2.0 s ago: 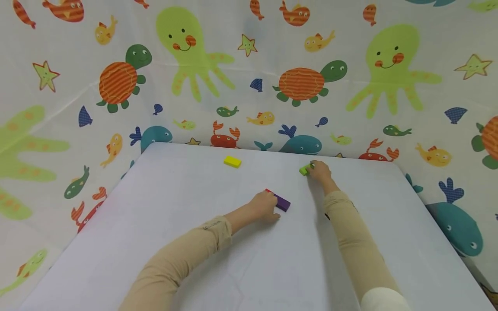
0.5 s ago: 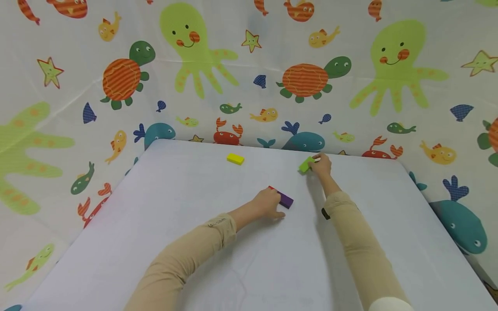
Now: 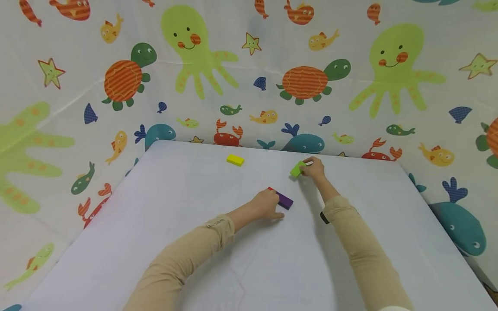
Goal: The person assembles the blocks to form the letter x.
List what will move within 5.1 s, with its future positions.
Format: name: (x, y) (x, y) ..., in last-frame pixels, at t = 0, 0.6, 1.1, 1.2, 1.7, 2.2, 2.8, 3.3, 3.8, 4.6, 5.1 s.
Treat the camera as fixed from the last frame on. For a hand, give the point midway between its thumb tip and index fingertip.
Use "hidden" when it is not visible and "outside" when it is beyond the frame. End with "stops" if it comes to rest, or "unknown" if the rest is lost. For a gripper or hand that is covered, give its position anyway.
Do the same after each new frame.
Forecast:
light green block: (297, 169) (285, 175) (279, 180) stops
right hand: (298, 165) (285, 171) (279, 176) (277, 177) (276, 179) (275, 181) (272, 181) (272, 180) (273, 180) (276, 179) (281, 179)

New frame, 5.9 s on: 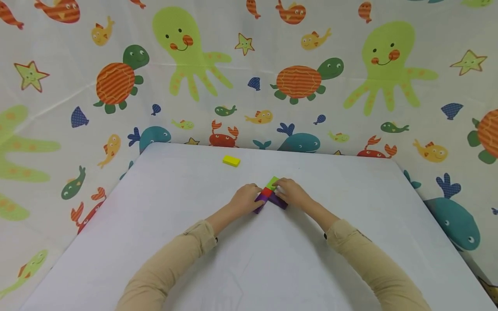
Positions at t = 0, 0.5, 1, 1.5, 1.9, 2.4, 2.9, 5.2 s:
left hand: (259, 197) (249, 188) (238, 178) (231, 172) (227, 166) stops
right hand: (270, 191) (265, 201) (265, 204) (266, 205) (266, 205) (264, 204) (265, 202) (264, 206)

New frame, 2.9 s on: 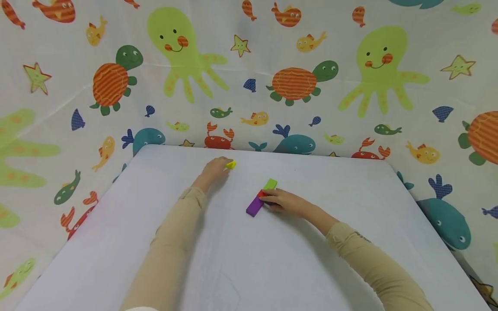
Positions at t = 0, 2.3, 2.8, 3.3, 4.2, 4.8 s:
yellow block: (230, 164) (230, 167) hidden hidden (225, 147) (231, 147)

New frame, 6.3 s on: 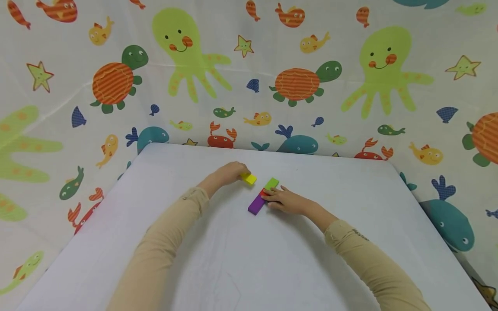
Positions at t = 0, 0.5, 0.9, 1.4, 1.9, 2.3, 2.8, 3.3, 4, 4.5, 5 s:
yellow block: (249, 179) (252, 184) (252, 185) (253, 187) stops
left hand: (242, 177) (245, 181) (245, 183) (247, 185) (247, 186) (248, 186) (248, 188) (248, 187) (250, 187) (250, 187) (256, 192)

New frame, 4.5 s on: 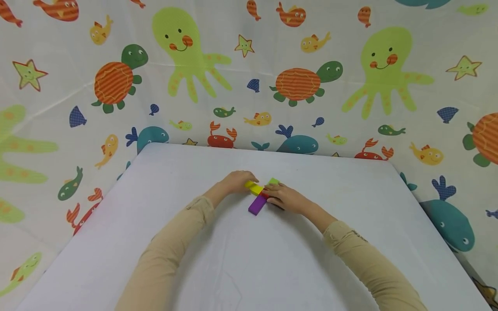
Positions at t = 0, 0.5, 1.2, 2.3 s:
left hand: (250, 187) (256, 192) (257, 197) (259, 192)

